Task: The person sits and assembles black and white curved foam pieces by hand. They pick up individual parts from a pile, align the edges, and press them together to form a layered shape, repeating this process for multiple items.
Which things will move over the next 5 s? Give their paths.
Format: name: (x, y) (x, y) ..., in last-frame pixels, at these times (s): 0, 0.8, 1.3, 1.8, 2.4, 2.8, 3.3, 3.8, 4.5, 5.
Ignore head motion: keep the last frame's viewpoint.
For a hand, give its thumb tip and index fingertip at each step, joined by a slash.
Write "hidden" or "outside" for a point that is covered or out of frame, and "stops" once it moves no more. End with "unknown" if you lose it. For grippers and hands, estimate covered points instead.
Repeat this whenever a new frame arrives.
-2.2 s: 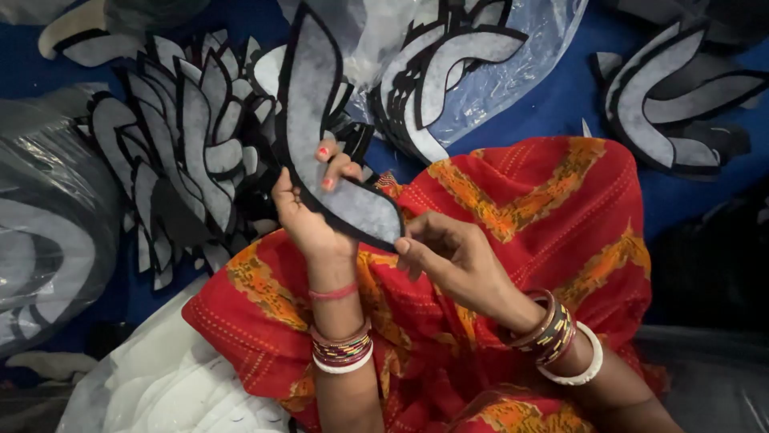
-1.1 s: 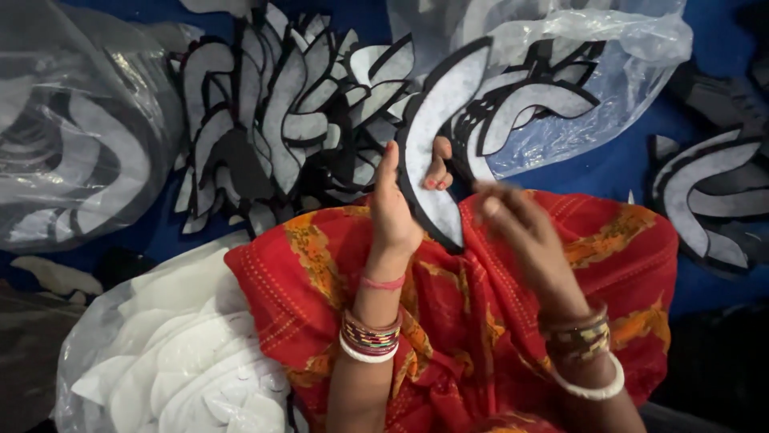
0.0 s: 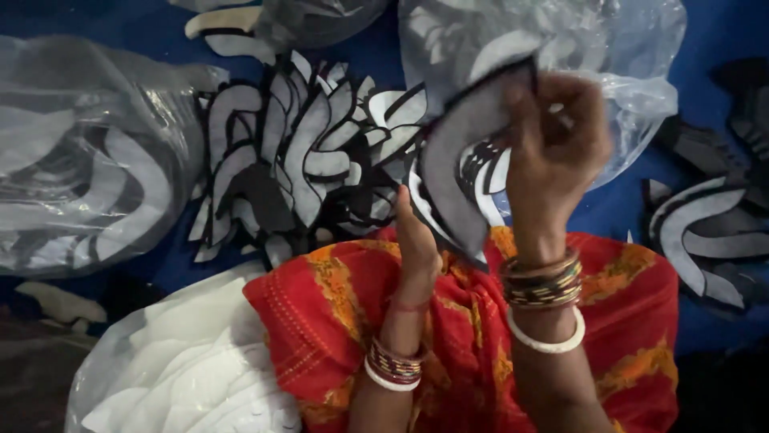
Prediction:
curved black and white foam piece: (447, 156) (213, 219) stops
curved black and white foam piece: (419, 198) (426, 200) (452, 195) (461, 168) (467, 166) (471, 164) hidden hidden hidden hidden
curved black and white foam piece: (528, 146) (528, 149) (516, 182) (475, 199) (477, 200) (476, 200) (440, 192) (398, 188) (401, 195) (444, 201)
left hand: (400, 193)/(416, 177) (403, 195)/(435, 184) (428, 186)/(474, 181) (446, 202)/(491, 191) (450, 204)/(500, 193) (450, 207)/(501, 199) (416, 198)/(464, 192) (387, 194)/(416, 174) (392, 199)/(425, 181) (437, 203)/(480, 194)
right hand: (517, 91)/(533, 95) (494, 166)/(530, 169) (525, 236)/(531, 210) (490, 253)/(492, 224) (490, 251)/(494, 223) (490, 253)/(493, 226) (482, 256)/(506, 222) (460, 284)/(486, 235) (479, 285)/(492, 239) (550, 176)/(543, 125)

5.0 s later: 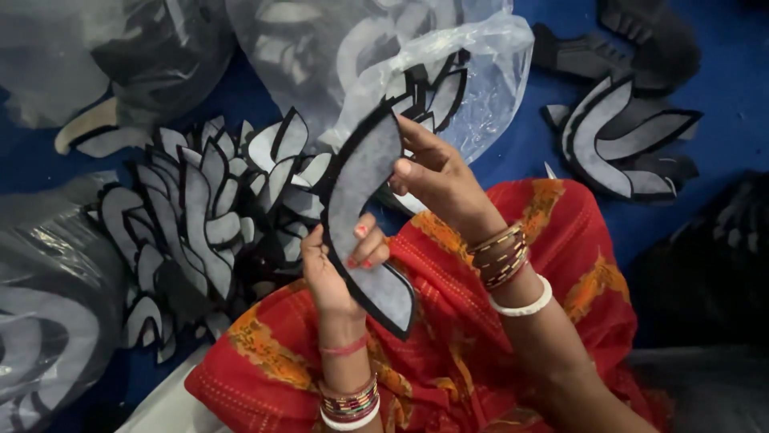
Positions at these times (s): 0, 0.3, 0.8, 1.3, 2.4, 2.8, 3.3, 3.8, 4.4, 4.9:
curved black and white foam piece: (345, 210) (358, 214) (364, 188) (113, 193) hidden (138, 230) stops
curved black and white foam piece: (391, 161) (391, 161) (391, 161) (391, 161) (379, 120) (371, 167) (371, 179) (374, 182) (374, 183) (308, 188)
left hand: (318, 224)/(356, 200) (322, 228)/(374, 204) (332, 202)/(371, 196) (302, 189)/(335, 177) unknown
right hand: (398, 164)/(381, 114) (419, 150)/(402, 115) (402, 144)/(422, 107) (246, 109)/(230, 40) (405, 174)/(404, 168) (389, 209)/(390, 183) (386, 215)/(385, 188) (386, 220)/(384, 192) (387, 222)/(384, 193) (378, 231)/(379, 202)

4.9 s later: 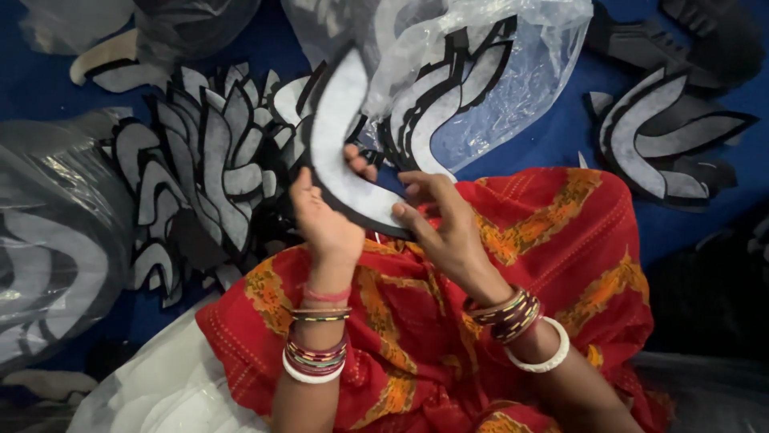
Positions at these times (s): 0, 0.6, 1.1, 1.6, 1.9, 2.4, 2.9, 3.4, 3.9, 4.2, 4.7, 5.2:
curved black and white foam piece: hidden hidden hidden hidden hidden hidden (331, 165) (335, 173) (372, 137) hidden hidden hidden
curved black and white foam piece: (329, 156) (293, 157) (321, 159) (347, 176) (358, 179) (354, 161) (189, 178) stops
curved black and white foam piece: (424, 130) (424, 130) (424, 130) hidden hidden hidden hidden (430, 127) (391, 145) (381, 155) stops
left hand: (305, 167)/(344, 147) (272, 171)/(300, 148) (294, 170)/(334, 153) (317, 181)/(370, 167) (330, 181)/(388, 183) (333, 172)/(373, 156) (311, 173)/(344, 150) (310, 173)/(342, 144) (346, 162)/(381, 146) (353, 160)/(402, 142) (352, 163)/(407, 143) (351, 164)/(407, 144)
right hand: (398, 210)/(402, 180) (378, 252)/(383, 202) (397, 158)/(390, 134) (418, 103)/(415, 70) (427, 100)/(432, 55) (411, 102)/(397, 87) (368, 94)/(362, 71) (426, 164)/(443, 160) (410, 183)/(416, 165) (401, 183)/(406, 169) (397, 184)/(405, 170) (395, 187)/(404, 172)

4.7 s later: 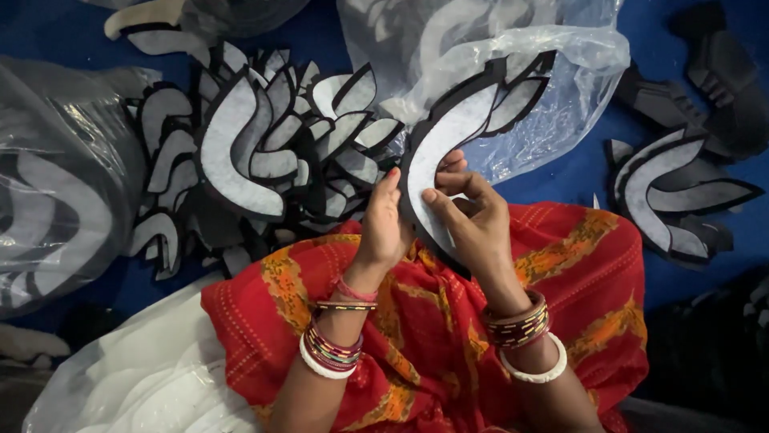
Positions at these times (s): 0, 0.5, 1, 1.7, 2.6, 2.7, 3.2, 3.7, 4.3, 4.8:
curved black and white foam piece: (424, 162) (423, 163) (361, 151) (362, 151) (339, 151) (337, 150) (331, 147) (342, 147) (358, 146) (359, 148)
left hand: (393, 167)/(448, 155) (392, 168)/(448, 157) (338, 153)/(377, 133) (337, 155)/(375, 140) (324, 156)/(358, 135) (326, 157)/(356, 134) (328, 154)/(350, 140) (335, 151)/(366, 137) (334, 158)/(377, 142) (335, 159)/(379, 158)
right hand: (431, 194)/(438, 182) (428, 196)/(437, 183) (403, 219)/(425, 189) (397, 239)/(421, 188) (403, 247)/(424, 190) (403, 251)/(423, 191) (415, 255)/(429, 205) (421, 249)/(433, 200) (421, 249)/(431, 205) (417, 253)/(427, 209)

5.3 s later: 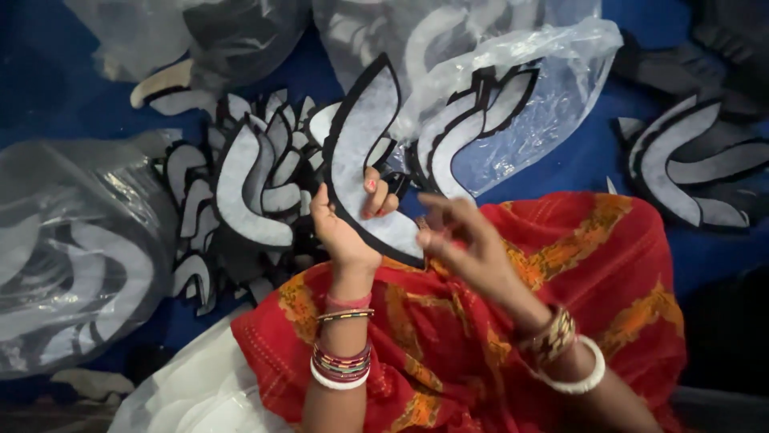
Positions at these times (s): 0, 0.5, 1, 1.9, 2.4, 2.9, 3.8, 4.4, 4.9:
curved black and white foam piece: hidden hidden hidden hidden (368, 183) (395, 175) hidden hidden hidden
curved black and white foam piece: (348, 174) (366, 192) (447, 184) (225, 169) (205, 211) stops
curved black and white foam piece: (443, 154) (443, 154) (443, 154) (443, 154) (457, 153) (439, 142) (409, 166) stops
left hand: (320, 183)/(363, 183) (348, 187)/(398, 171) (437, 234)/(459, 194) (385, 186)/(412, 186) (341, 181)/(377, 164) (367, 173)/(409, 162) (382, 177)/(422, 169) (379, 180)/(415, 170) (379, 181)/(411, 170)
right hand: (422, 238)/(424, 194) (446, 118)/(434, 100) (486, 130)/(454, 91) (287, 73)/(296, 22) (444, 188)/(467, 170) (451, 175)/(458, 148) (418, 203)/(426, 176) (416, 203)/(420, 177) (412, 204)/(417, 177)

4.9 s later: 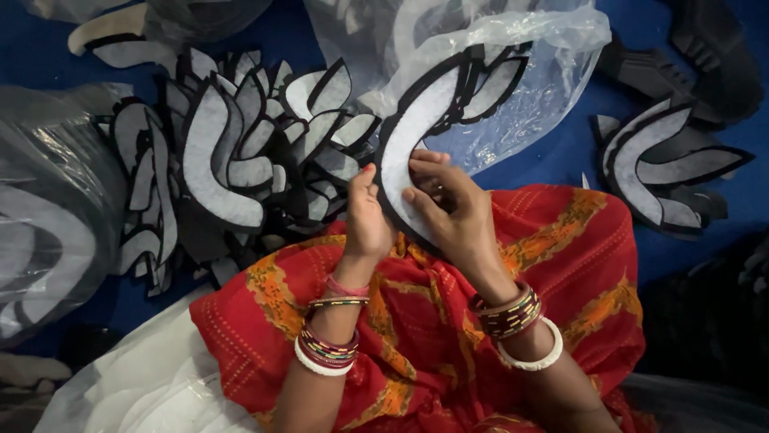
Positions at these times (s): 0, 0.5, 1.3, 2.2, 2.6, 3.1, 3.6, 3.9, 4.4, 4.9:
curved black and white foam piece: hidden hidden hidden hidden hidden hidden hidden hidden (413, 158) (432, 167)
curved black and white foam piece: (398, 156) (342, 150) (348, 148) (334, 144) (340, 145) (341, 149) (341, 156) (366, 162) (429, 159) (447, 170)
left hand: (368, 166)/(403, 157) (315, 153)/(352, 132) (318, 156)/(347, 131) (308, 159)/(335, 135) (315, 159)/(349, 133) (317, 161)/(344, 149) (311, 165)/(352, 155) (327, 165)/(367, 149) (386, 180)/(431, 166) (412, 196)/(440, 173)
right hand: (408, 194)/(414, 165) (396, 228)/(417, 183) (400, 248)/(418, 182) (419, 228)/(413, 191) (422, 226)/(421, 188) (417, 231)/(420, 193) (420, 214)/(421, 173) (403, 104)/(392, 106) (445, 113)/(452, 55) (500, 113)/(486, 97)

